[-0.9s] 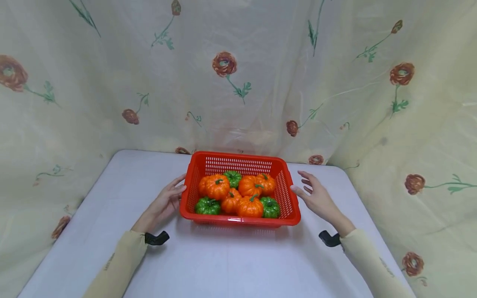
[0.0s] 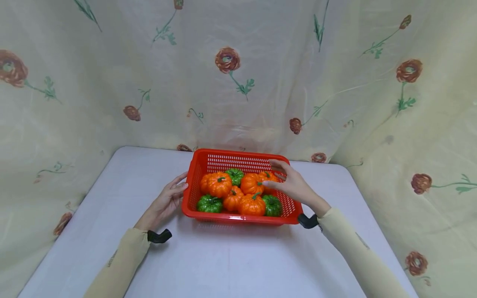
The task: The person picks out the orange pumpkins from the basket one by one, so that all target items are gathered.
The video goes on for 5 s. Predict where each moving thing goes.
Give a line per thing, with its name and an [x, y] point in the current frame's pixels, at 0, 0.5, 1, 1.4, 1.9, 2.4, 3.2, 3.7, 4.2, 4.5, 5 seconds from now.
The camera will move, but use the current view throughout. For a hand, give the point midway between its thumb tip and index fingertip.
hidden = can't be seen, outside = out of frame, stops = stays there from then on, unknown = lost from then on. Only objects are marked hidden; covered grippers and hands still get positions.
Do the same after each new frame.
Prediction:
orange toy pumpkin: [220, 185] [220, 185] [220, 185] [220, 185] [219, 184] [220, 183] [229, 179] [261, 174] [307, 171] [320, 173] [321, 173]
right hand: [270, 170] [252, 168] [235, 172] [229, 175] [228, 179] [228, 179] [236, 175] [267, 171] [311, 168] [323, 170] [324, 170]

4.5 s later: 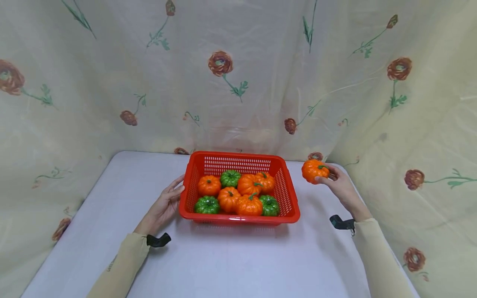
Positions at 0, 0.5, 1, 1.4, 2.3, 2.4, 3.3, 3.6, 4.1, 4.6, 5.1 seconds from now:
orange toy pumpkin: [315, 171] [316, 172] [315, 179] [312, 185] stops
right hand: [319, 169] [320, 169] [319, 175] [317, 180] [320, 178] [321, 176] [298, 162] [286, 166] [272, 178] [264, 190] [258, 196]

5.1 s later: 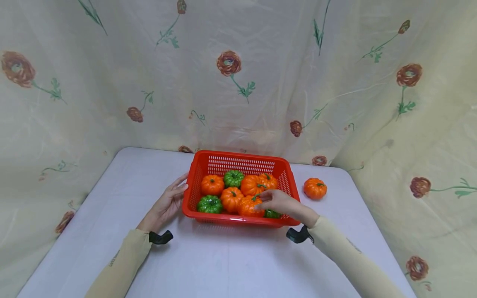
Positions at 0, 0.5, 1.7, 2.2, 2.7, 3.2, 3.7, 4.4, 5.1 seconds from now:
orange toy pumpkin: [251, 207] [251, 207] [254, 203] [263, 196] [293, 180] [329, 176] [335, 184] [342, 194] [341, 194]
right hand: [261, 197] [259, 201] [260, 196] [270, 189] [300, 178] [332, 174] unknown

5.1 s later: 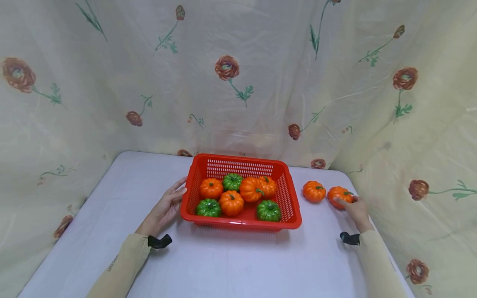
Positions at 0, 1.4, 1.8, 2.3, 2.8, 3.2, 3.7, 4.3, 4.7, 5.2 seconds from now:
right hand: [344, 194] [325, 164] [302, 167] [279, 174] [266, 183] [262, 185] [258, 185] stops

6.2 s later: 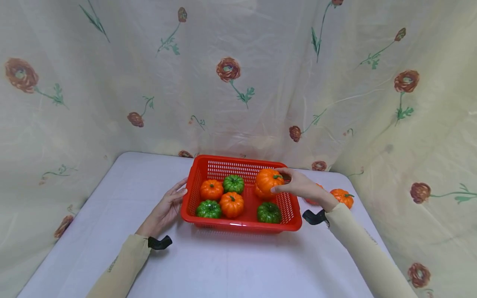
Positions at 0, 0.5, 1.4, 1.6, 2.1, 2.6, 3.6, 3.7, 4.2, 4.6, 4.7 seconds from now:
orange toy pumpkin: [269, 182] [313, 180] [325, 207] [324, 211] [323, 215] stops
right hand: [275, 178] [316, 178] [328, 202] [327, 205] [325, 210] [324, 210] [327, 185] [324, 182] [307, 176] [284, 172] [281, 173]

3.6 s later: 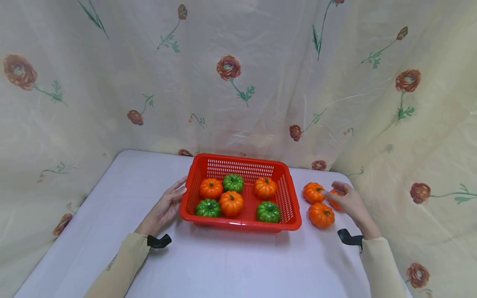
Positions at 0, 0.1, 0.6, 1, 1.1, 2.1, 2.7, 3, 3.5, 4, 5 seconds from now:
orange toy pumpkin: [265, 188] [265, 188] [265, 188] [265, 188] [265, 188] [265, 188] [263, 188] [262, 189] [262, 187] [259, 186] [286, 190]
right hand: [327, 184] [324, 181] [307, 175] [284, 172] [281, 172] [269, 179] [267, 184] [266, 186] [265, 186] [264, 181] [290, 185]

